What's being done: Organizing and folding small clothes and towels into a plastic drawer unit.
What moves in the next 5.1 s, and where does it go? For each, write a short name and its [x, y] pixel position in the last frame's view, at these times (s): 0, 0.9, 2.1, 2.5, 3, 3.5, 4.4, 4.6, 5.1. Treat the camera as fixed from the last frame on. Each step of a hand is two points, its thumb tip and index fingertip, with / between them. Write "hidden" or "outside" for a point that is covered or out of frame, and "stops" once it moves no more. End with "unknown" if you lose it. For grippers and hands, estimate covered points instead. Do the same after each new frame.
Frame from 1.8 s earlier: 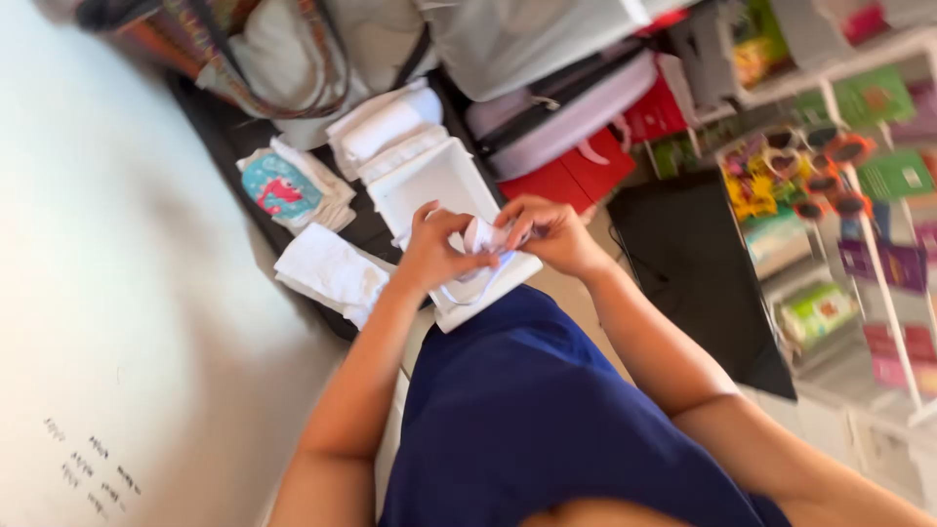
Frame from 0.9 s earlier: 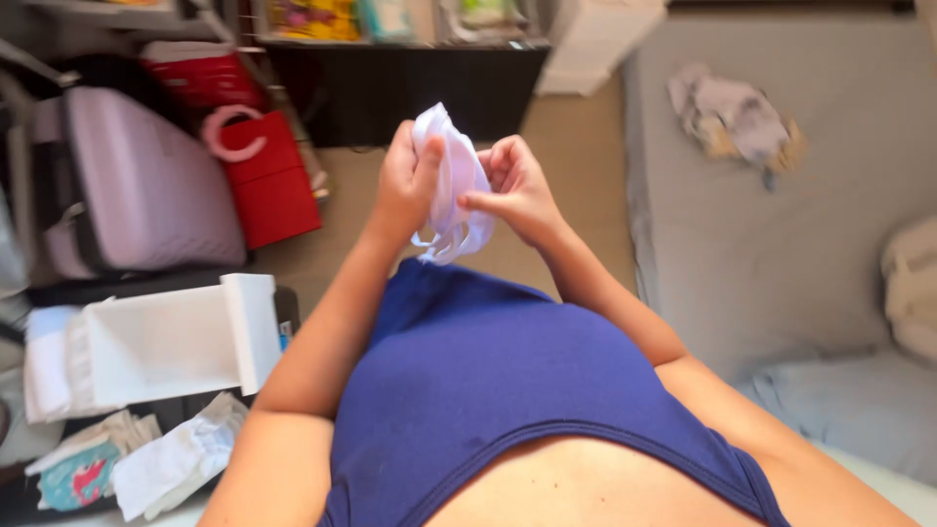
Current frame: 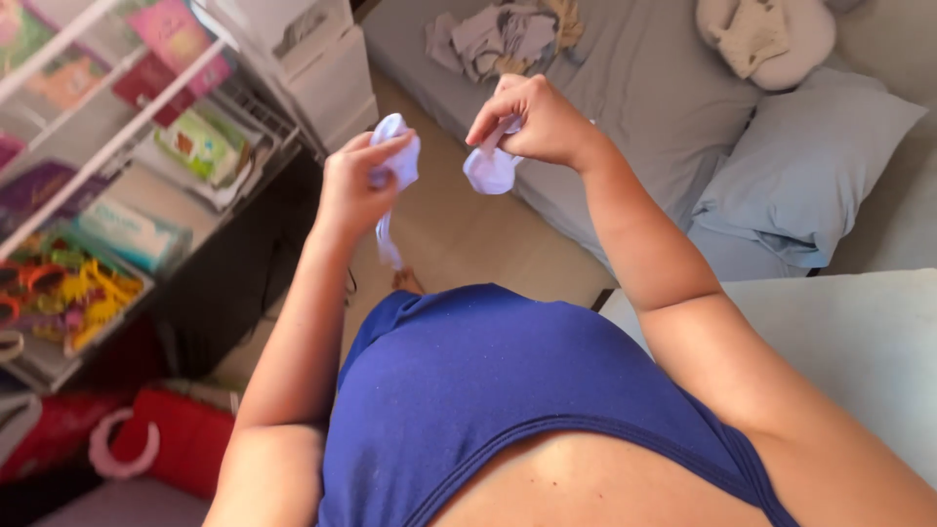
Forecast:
lavender garment with straps: [395, 155] [327, 59] [346, 12] outside outside outside outside outside outside
left hand: [390, 175]/[410, 133] [315, 70]/[309, 45] [342, 9]/outside outside outside outside outside outside outside
right hand: [510, 142]/[474, 137] [377, 30]/[353, 31] outside outside outside outside [433, 18]/outside outside outside

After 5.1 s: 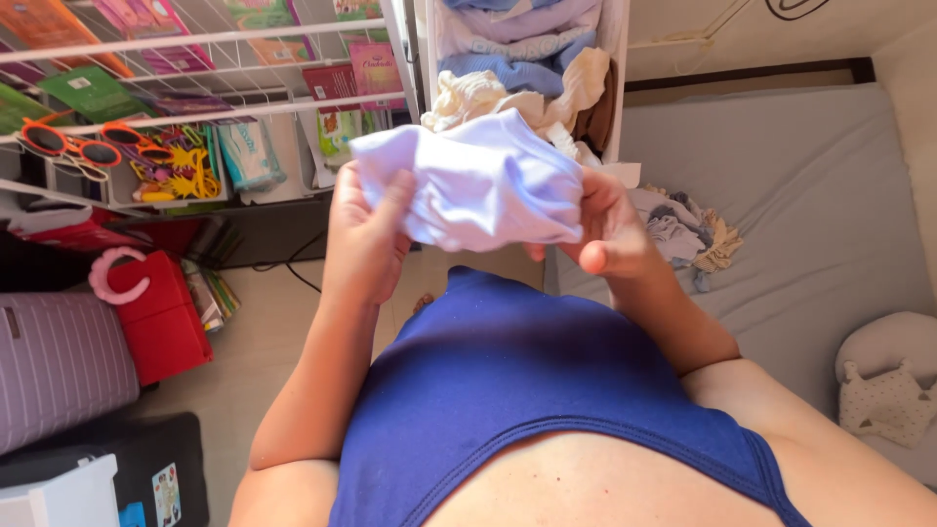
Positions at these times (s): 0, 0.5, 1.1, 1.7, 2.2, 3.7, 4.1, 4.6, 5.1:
lavender garment with straps: [471, 183] [537, 250] [557, 103] [745, 115] [772, 2] outside outside outside [515, 7]
left hand: [404, 173]/[394, 153] [544, 304]/[548, 189] [566, 133]/[564, 89] [553, 41]/[558, 9] outside outside [494, 47]/[504, 33] [510, 181]/[490, 126] [462, 177]/[474, 132]
right hand: [585, 255]/[543, 205] [566, 264]/[539, 240] [532, 238]/[578, 105] [773, 112]/[743, 89] outside [528, 29]/[534, 7] [552, 36]/[564, 16] [533, 63]/[553, 20] [569, 204]/[571, 171]

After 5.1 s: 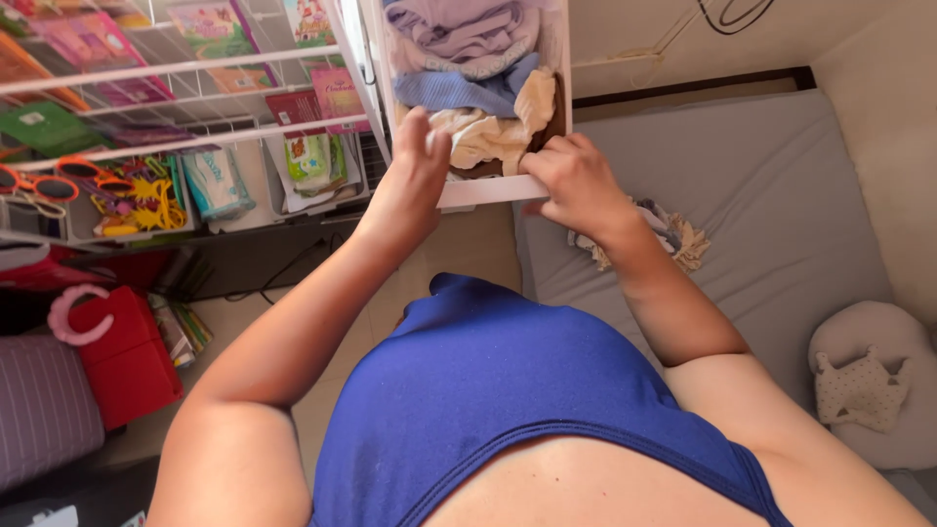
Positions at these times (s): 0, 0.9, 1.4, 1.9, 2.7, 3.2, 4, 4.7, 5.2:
white drawer of blue and cream clothes: [471, 100] [466, 23] outside outside hidden hidden hidden hidden hidden
left hand: [423, 191]/[430, 146] [421, 57]/outside [404, 32]/outside [356, 354]/[262, 351] outside outside outside outside outside
right hand: [529, 211]/[527, 179] [511, 49]/outside outside [380, 268]/[340, 211] outside outside outside outside outside

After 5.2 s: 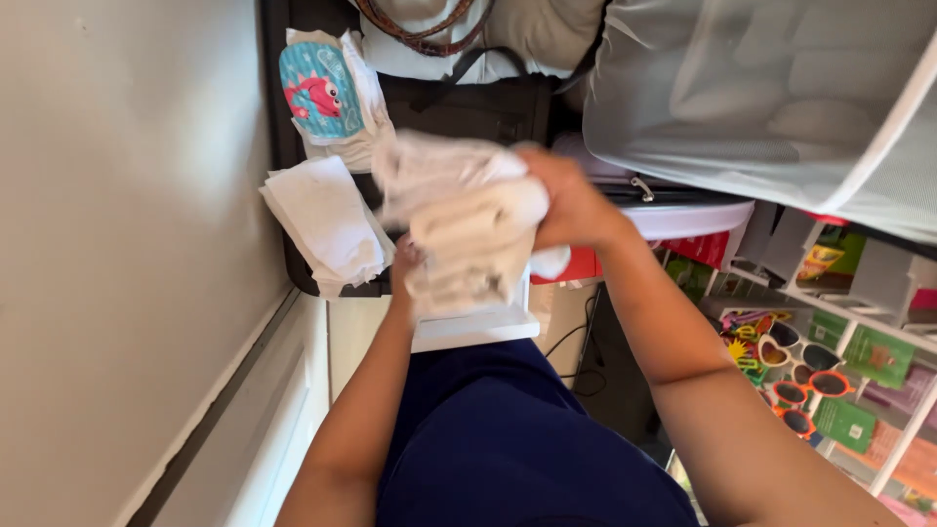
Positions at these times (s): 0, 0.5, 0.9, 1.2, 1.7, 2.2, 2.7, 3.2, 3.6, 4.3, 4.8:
white plastic drawer bin: [476, 315] [476, 315] [476, 315] [476, 315] [476, 315] [476, 315] [476, 315] [476, 315] [476, 315] [476, 315] [486, 256]
bunch of rolled white towels: [468, 220] [494, 220] [485, 232] [481, 224] [470, 235] [473, 228] [476, 223] [474, 194] [476, 200] [486, 298] [362, 335]
left hand: [425, 258]/[423, 230] [462, 284]/[426, 251] [447, 275]/[442, 306] [408, 261]/[458, 264] [409, 264]/[468, 246] [429, 256]/[470, 237] [428, 256]/[467, 234] [429, 222]/[482, 216] [407, 247]/[450, 245] [453, 298]/[442, 298] [356, 305]/[355, 311]
right hand: [505, 238]/[500, 167] [498, 249]/[482, 196] [485, 261]/[472, 208] [478, 254]/[471, 194] [451, 209]/[490, 213] [442, 216]/[447, 178] [480, 134]/[482, 112] [476, 178]/[476, 145] [462, 255]/[485, 173] [486, 324]/[500, 275] [447, 332]/[448, 291]

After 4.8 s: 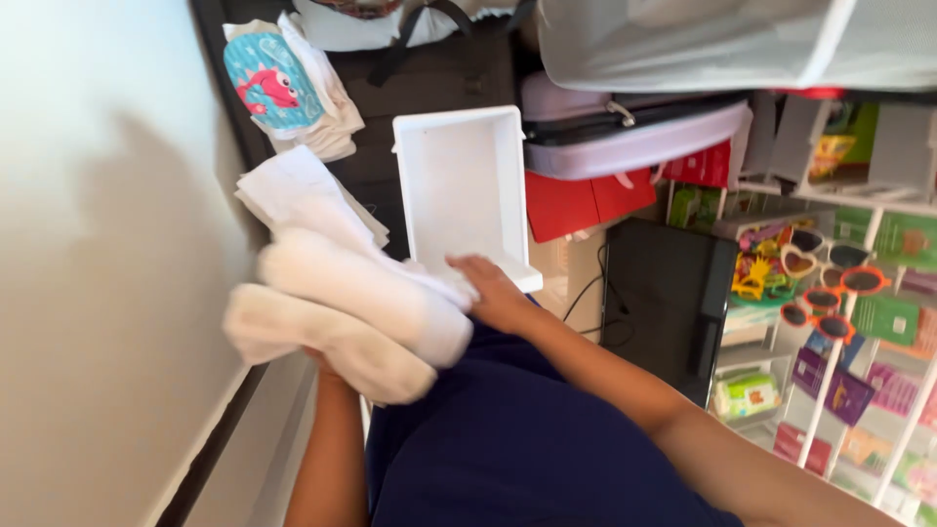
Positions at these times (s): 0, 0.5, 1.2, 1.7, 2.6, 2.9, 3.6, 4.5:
white plastic drawer bin: [466, 202] [500, 201] [495, 174] [448, 172] [427, 185] [427, 185] [403, 186] [383, 170]
bunch of rolled white towels: [359, 307] [268, 328] [287, 352] [356, 324] [443, 195] [414, 173] [408, 164] [404, 122]
left hand: [340, 274]/[342, 281] [332, 354]/[325, 359] [267, 469]/[270, 466] [388, 331]/[403, 301] [445, 222]/[458, 209] [427, 212]/[444, 217] [381, 214]/[404, 180] [398, 171]/[367, 180]
right hand: [454, 298]/[447, 257] [580, 273]/[570, 249] [600, 242]/[572, 198] [469, 287]/[462, 275] [460, 208]/[423, 149] [429, 192]/[383, 144] [374, 103]/[362, 79] [385, 177]/[360, 122]

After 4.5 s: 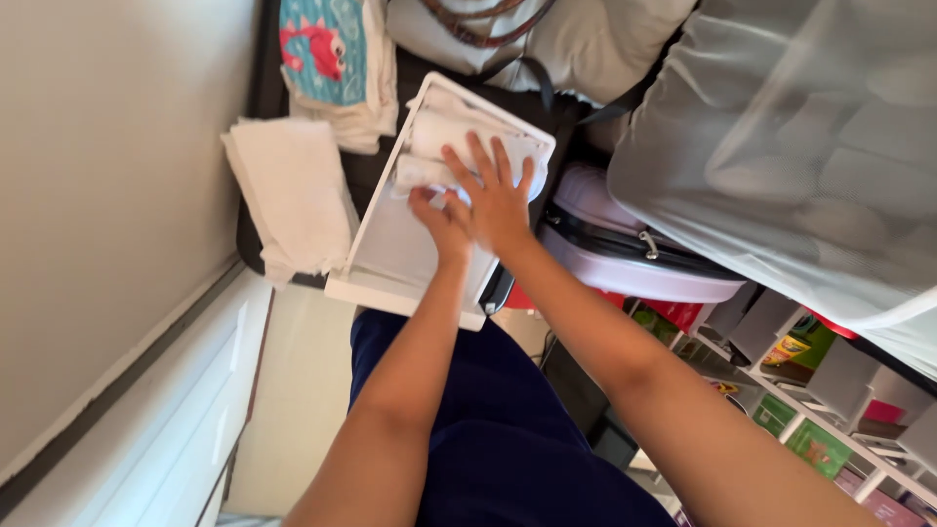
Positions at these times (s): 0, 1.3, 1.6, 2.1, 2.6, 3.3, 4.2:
white plastic drawer bin: [444, 205] [444, 205] [444, 205] [444, 205] [477, 196] [472, 188] [481, 196]
bunch of rolled white towels: [468, 149] [491, 148] [491, 148] [491, 148] [491, 148] [482, 135] [470, 197]
stack of folded white cloths: [291, 195] [291, 260] [405, 311] [453, 267] [456, 246] stops
left hand: [444, 193]/[409, 186] [326, 285]/[298, 235] [398, 374]/[358, 297] [428, 348]/[408, 295] [458, 284]/[450, 278] [437, 323]/[447, 286] [448, 297]/[479, 242]
right hand: [442, 201]/[451, 142] [348, 262]/[344, 225] [456, 311]/[441, 266] [464, 263]/[437, 237] [443, 257]/[427, 204] [469, 166]/[490, 109] [455, 222]/[460, 146]

